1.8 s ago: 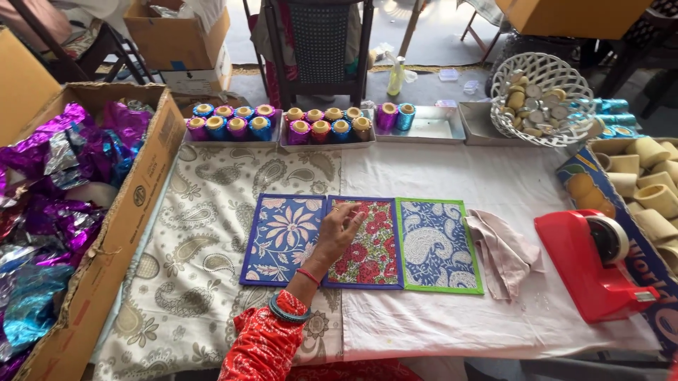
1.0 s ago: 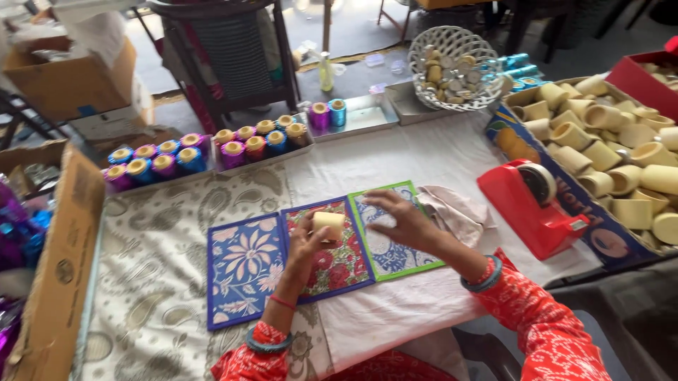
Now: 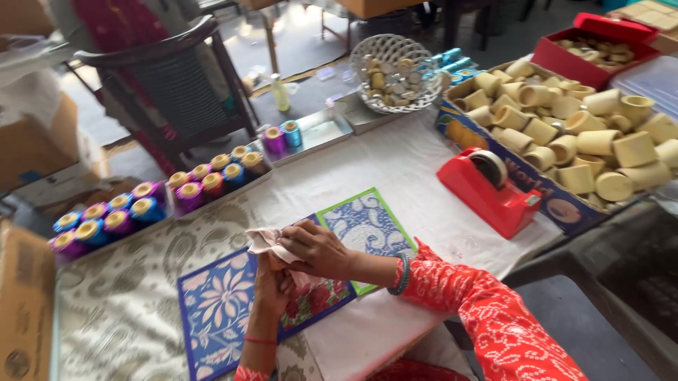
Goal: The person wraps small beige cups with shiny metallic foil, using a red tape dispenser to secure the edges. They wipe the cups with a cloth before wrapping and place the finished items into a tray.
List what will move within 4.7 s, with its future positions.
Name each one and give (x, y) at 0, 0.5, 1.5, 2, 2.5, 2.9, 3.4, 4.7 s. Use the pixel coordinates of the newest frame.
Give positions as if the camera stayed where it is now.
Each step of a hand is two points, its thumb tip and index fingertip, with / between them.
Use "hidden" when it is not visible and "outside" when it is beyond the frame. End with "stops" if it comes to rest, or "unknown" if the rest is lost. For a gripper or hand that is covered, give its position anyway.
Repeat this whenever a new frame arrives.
small beige cup: (275, 251) (275, 251) (271, 258) (274, 254) (279, 259) (294, 265) (286, 264) (273, 248)
pale pink cloth: (275, 249) (314, 267) (303, 267) (310, 265) (292, 245) (309, 269) (277, 251) (288, 245)
left hand: (257, 250)/(281, 248) (270, 254)/(276, 249) (258, 254)/(269, 248) (269, 253)/(268, 244) (252, 254)/(278, 249) (278, 259)/(276, 250) (304, 257)/(292, 248) (292, 251)/(277, 237)
right hand: (284, 267)/(280, 240) (289, 266)/(290, 245) (286, 270)/(285, 258) (297, 272)/(296, 259) (297, 241)/(289, 229) (290, 246)/(279, 244) (292, 270)/(282, 236) (291, 260)/(291, 235)

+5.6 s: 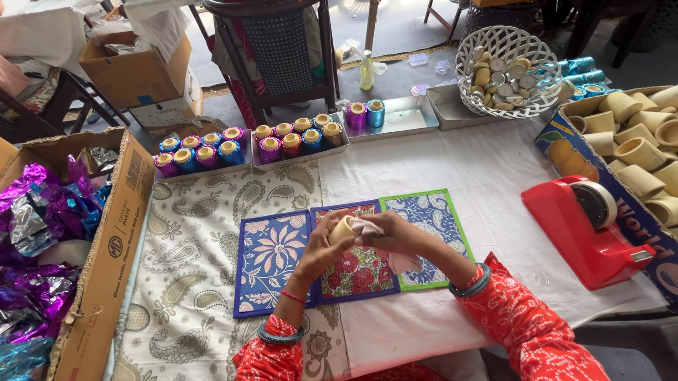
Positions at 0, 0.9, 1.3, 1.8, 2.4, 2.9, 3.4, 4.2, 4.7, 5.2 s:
small beige cup: (342, 231) (340, 225) (339, 226) (333, 230) (337, 227) (358, 233) (337, 219) stops
pale pink cloth: (383, 241) (376, 245) (373, 244) (360, 218) (359, 237) (382, 231) (354, 224) (365, 216) (360, 228) (354, 225)
left hand: (353, 238)/(347, 211) (333, 219)/(333, 203) (323, 217)/(333, 206) (309, 214)/(332, 218) (326, 217)/(334, 217) (363, 234)/(352, 208) (348, 224)/(342, 207) (324, 215)/(340, 213) (326, 216)/(339, 211) (353, 229)/(337, 201)
right hand: (358, 247)/(350, 232) (353, 235)/(351, 230) (350, 242)/(350, 234) (362, 222)/(364, 194) (349, 248)/(357, 236) (365, 216)/(363, 213) (346, 246)/(352, 211) (365, 218)/(359, 204) (372, 226)/(356, 209) (350, 241)/(356, 202)

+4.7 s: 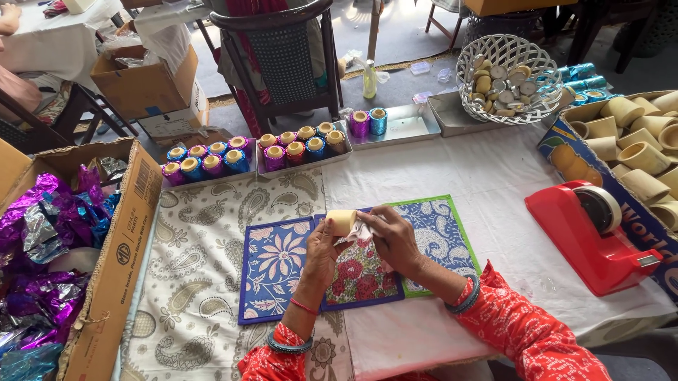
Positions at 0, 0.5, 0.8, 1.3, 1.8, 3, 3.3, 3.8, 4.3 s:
small beige cup: (341, 222) (341, 226) (355, 225) (353, 228) (345, 239) (354, 228) (338, 222) (344, 236) (351, 242)
pale pink cloth: (361, 234) (356, 230) (384, 246) (389, 260) (363, 234) (392, 264) (392, 233) (372, 253) (377, 256)
left hand: (327, 221)/(341, 217) (355, 234)/(339, 207) (357, 235)/(343, 208) (363, 240)/(353, 212) (362, 244)/(348, 211) (357, 237)/(347, 209) (326, 217)/(335, 207) (331, 221)/(346, 229) (344, 226)/(355, 233)
right hand: (373, 231)/(357, 214) (352, 247)/(357, 208) (355, 248)/(357, 215) (357, 251)/(353, 222) (356, 242)/(355, 221) (364, 245)/(359, 235) (379, 213)/(375, 204) (366, 247)/(343, 219) (366, 242)/(352, 224)

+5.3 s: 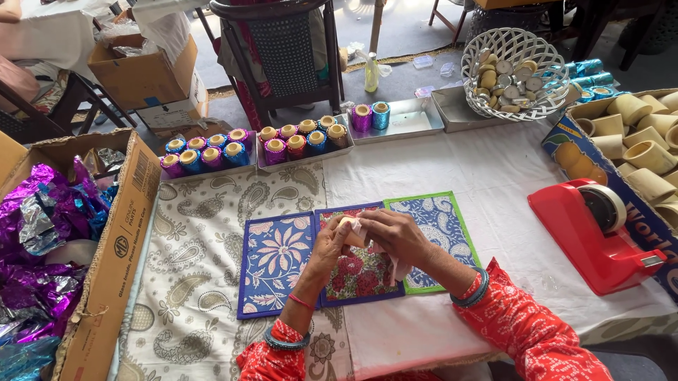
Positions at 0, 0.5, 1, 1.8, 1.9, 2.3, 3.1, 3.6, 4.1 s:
small beige cup: (354, 234) (358, 228) (357, 233) (356, 232) (353, 226) (349, 229) (349, 221) stops
pale pink cloth: (388, 252) (400, 261) (400, 263) (401, 264) (402, 261) (396, 267) (399, 259) (402, 266) (393, 249)
left hand: (346, 223)/(355, 220) (350, 227)/(355, 220) (351, 226)/(356, 222) (349, 224)/(355, 222) (341, 219)/(353, 221) (337, 219)/(350, 227) (347, 225)/(343, 207) (357, 235)/(349, 213) (350, 224)/(351, 209)
right hand: (366, 237)/(359, 220) (374, 225)/(366, 211) (372, 226)/(364, 212) (372, 225)/(365, 212) (373, 222)/(367, 210) (366, 234)/(364, 226) stops

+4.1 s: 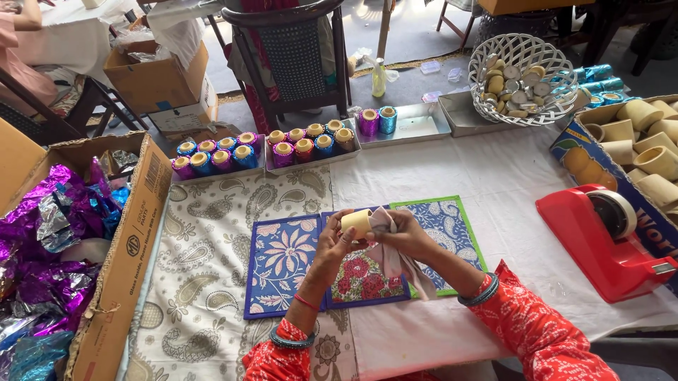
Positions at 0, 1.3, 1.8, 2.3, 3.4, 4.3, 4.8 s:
small beige cup: (356, 223) (346, 219) (350, 225) (352, 237) (357, 232) stops
pale pink cloth: (396, 252) (363, 226) (372, 234) (364, 235) (374, 246) (389, 260) (382, 264)
left hand: (354, 227)/(355, 212) (350, 223)/(344, 207) (368, 232)/(348, 208) (362, 240)/(345, 201) (367, 242)/(356, 214) (358, 239)/(360, 215) (369, 251)/(361, 220)
right hand: (370, 236)/(367, 228) (355, 248)/(363, 215) (359, 242)/(361, 211) (361, 242)/(357, 224) (367, 238)/(362, 231) (371, 235)/(360, 231) (371, 250)/(368, 241)

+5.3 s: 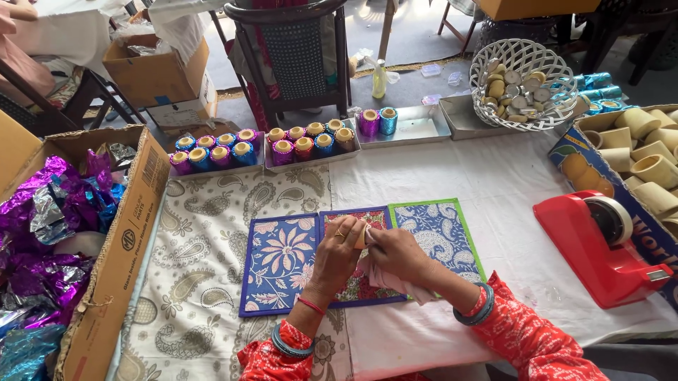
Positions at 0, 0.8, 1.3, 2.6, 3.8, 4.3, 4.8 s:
small beige cup: (359, 237) (357, 242) (357, 240) (352, 223) (351, 228) (353, 230) (361, 231)
pale pink cloth: (390, 277) (386, 273) (389, 276) (359, 214) (386, 229) (381, 263) (387, 269)
left hand: (361, 244)/(362, 219) (366, 256)/(364, 221) (362, 250)/(362, 219) (367, 232)/(354, 211) (365, 237)/(337, 199) (360, 243)/(348, 205) (366, 240)/(359, 210)
right hand: (371, 246)/(373, 244) (374, 253)/(370, 245) (372, 251)/(367, 245) (365, 238)/(359, 210) (387, 223)/(377, 207) (368, 254)/(355, 226) (376, 250)/(361, 236)

